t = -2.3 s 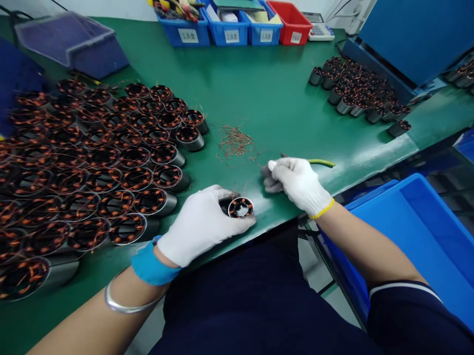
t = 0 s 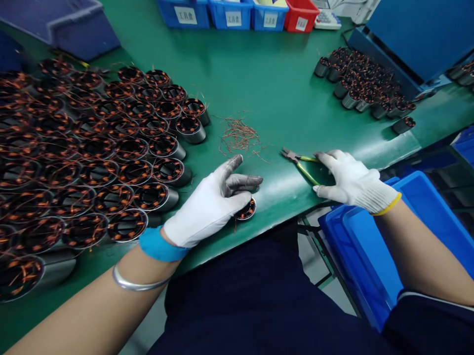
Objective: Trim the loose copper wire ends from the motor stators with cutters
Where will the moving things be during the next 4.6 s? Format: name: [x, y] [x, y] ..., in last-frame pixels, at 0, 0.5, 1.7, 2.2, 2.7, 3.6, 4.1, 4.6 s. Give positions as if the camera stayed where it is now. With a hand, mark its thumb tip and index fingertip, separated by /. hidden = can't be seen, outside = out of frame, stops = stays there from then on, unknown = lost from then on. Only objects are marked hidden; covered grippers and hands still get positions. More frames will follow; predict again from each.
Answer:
green-handled wire cutters: [304, 165] [303, 166] [276, 175] [271, 171] [263, 174] [302, 170] stops
copper-wound motor stator: [244, 208] [243, 208] [241, 206] [240, 207] [239, 208] [244, 204] [308, 153] [358, 113]
copper-wound motor stator: [156, 197] [156, 197] [156, 197] [156, 197] [156, 197] [156, 197] [159, 203] [237, 206]
left hand: [257, 193]/[238, 157] [254, 187]/[244, 161] [251, 185]/[243, 159] [250, 186]/[242, 159] [248, 187]/[241, 156] [171, 202]/[140, 173] [188, 213]/[188, 205] [246, 233]/[226, 170]
right hand: [313, 189]/[316, 157] [309, 176]/[297, 150] [293, 182]/[275, 161] [288, 177]/[275, 160] [277, 177]/[265, 159] [251, 211]/[248, 199] [340, 112]/[359, 98] [254, 215]/[263, 210]

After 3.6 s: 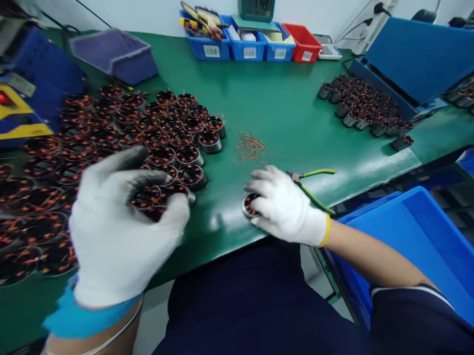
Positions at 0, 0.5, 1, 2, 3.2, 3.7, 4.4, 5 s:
copper-wound motor stator: [253, 206] [313, 163] [359, 131] stops
copper-wound motor stator: [178, 194] [181, 201] [246, 208] [241, 206] [239, 212] [247, 210] stops
left hand: [194, 199]/[174, 174] [204, 212]/[204, 205] [253, 233]/[238, 176] [259, 215]/[227, 166] [249, 214]/[251, 202] [249, 213]/[253, 209] [250, 212]/[255, 209] [250, 210]/[253, 206]
right hand: [257, 214]/[255, 203] [341, 129]/[358, 118] [261, 217]/[268, 214] [236, 199]/[239, 189] [263, 211]/[257, 209] [273, 208]/[268, 189] [272, 192]/[270, 207] [251, 211]/[260, 215]

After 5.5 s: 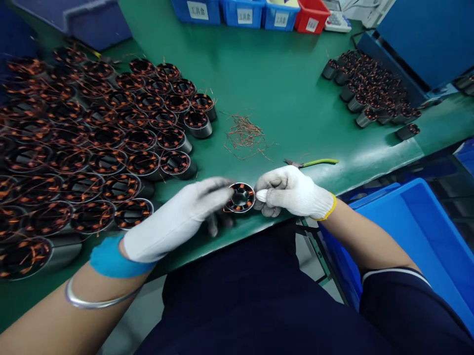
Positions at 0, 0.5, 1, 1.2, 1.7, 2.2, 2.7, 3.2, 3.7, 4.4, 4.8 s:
green-handled wire cutters: [305, 167] [305, 167] [305, 167] [305, 167] [305, 167] [305, 167] [305, 167] [305, 167] [305, 167] [306, 163] [276, 193]
copper-wound motor stator: [239, 198] [247, 208] [240, 190] [239, 199] [238, 194] [235, 199] [237, 189] [233, 191] [228, 191] [221, 180] [223, 177]
left hand: [236, 188]/[238, 187] [242, 241]/[238, 245] [247, 210]/[241, 177] [236, 221]/[228, 225] [238, 199]/[234, 178] [247, 206]/[243, 185] [243, 191]/[235, 189] [246, 193]/[233, 178] [245, 194]/[231, 178] [233, 177]/[231, 185] [234, 175]/[236, 178]
right hand: [256, 200]/[257, 200] [262, 195]/[261, 196] [256, 198]/[260, 197] [261, 194]/[259, 197] [254, 197]/[258, 198] [256, 195]/[256, 198] [253, 199]/[256, 195] [245, 197]/[245, 187] [315, 203]/[322, 148] [311, 175]/[313, 160] [284, 217]/[261, 183]

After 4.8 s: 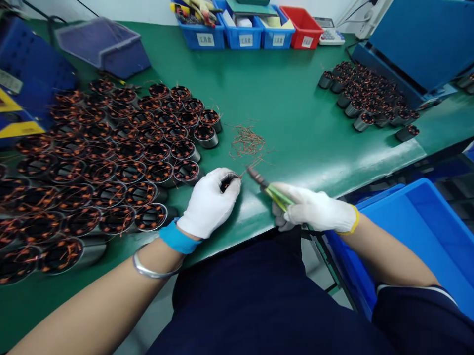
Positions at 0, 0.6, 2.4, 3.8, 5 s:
green-handled wire cutters: [274, 194] [267, 197] [286, 172] stops
copper-wound motor stator: [228, 183] [229, 184] [247, 188] [252, 190] [238, 202]
right hand: [285, 218]/[263, 188] [278, 223]/[260, 195] [250, 198]/[244, 182] [248, 200]/[248, 178] [245, 213]/[243, 188]

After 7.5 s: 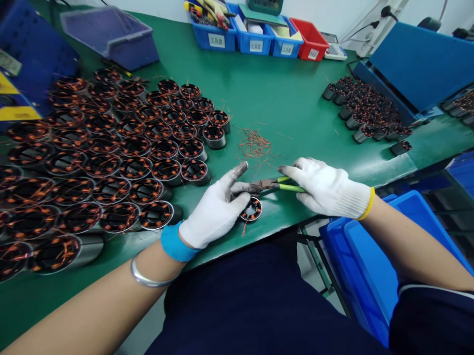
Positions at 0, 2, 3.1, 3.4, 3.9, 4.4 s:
green-handled wire cutters: [280, 184] [297, 186] [304, 181] stops
copper-wound motor stator: [250, 209] [356, 139] stops
copper-wound motor stator: [196, 172] [196, 172] [196, 172] [243, 200] [249, 201] [244, 200]
left hand: [254, 194]/[243, 165] [224, 191]/[213, 158] [252, 218]/[225, 158] [255, 216]/[234, 164] [256, 213]/[226, 157] [256, 204]/[234, 159]
right hand: [301, 192]/[282, 170] [294, 201]/[298, 170] [286, 192]/[289, 170] [259, 229]/[256, 193] [248, 190]/[246, 191] unknown

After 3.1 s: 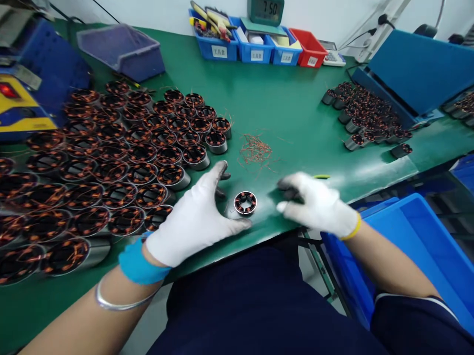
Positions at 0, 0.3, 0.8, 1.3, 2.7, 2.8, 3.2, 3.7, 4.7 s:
left hand: [254, 221]/[227, 163] [256, 220]/[236, 169] [257, 216]/[228, 162] [257, 208]/[236, 164] [253, 215]/[233, 165] [254, 214]/[233, 165] [251, 217]/[251, 199] [253, 217]/[253, 196] [251, 208]/[255, 210]
right hand: [287, 196]/[289, 174] [260, 232]/[257, 197] [249, 193]/[248, 195] unknown

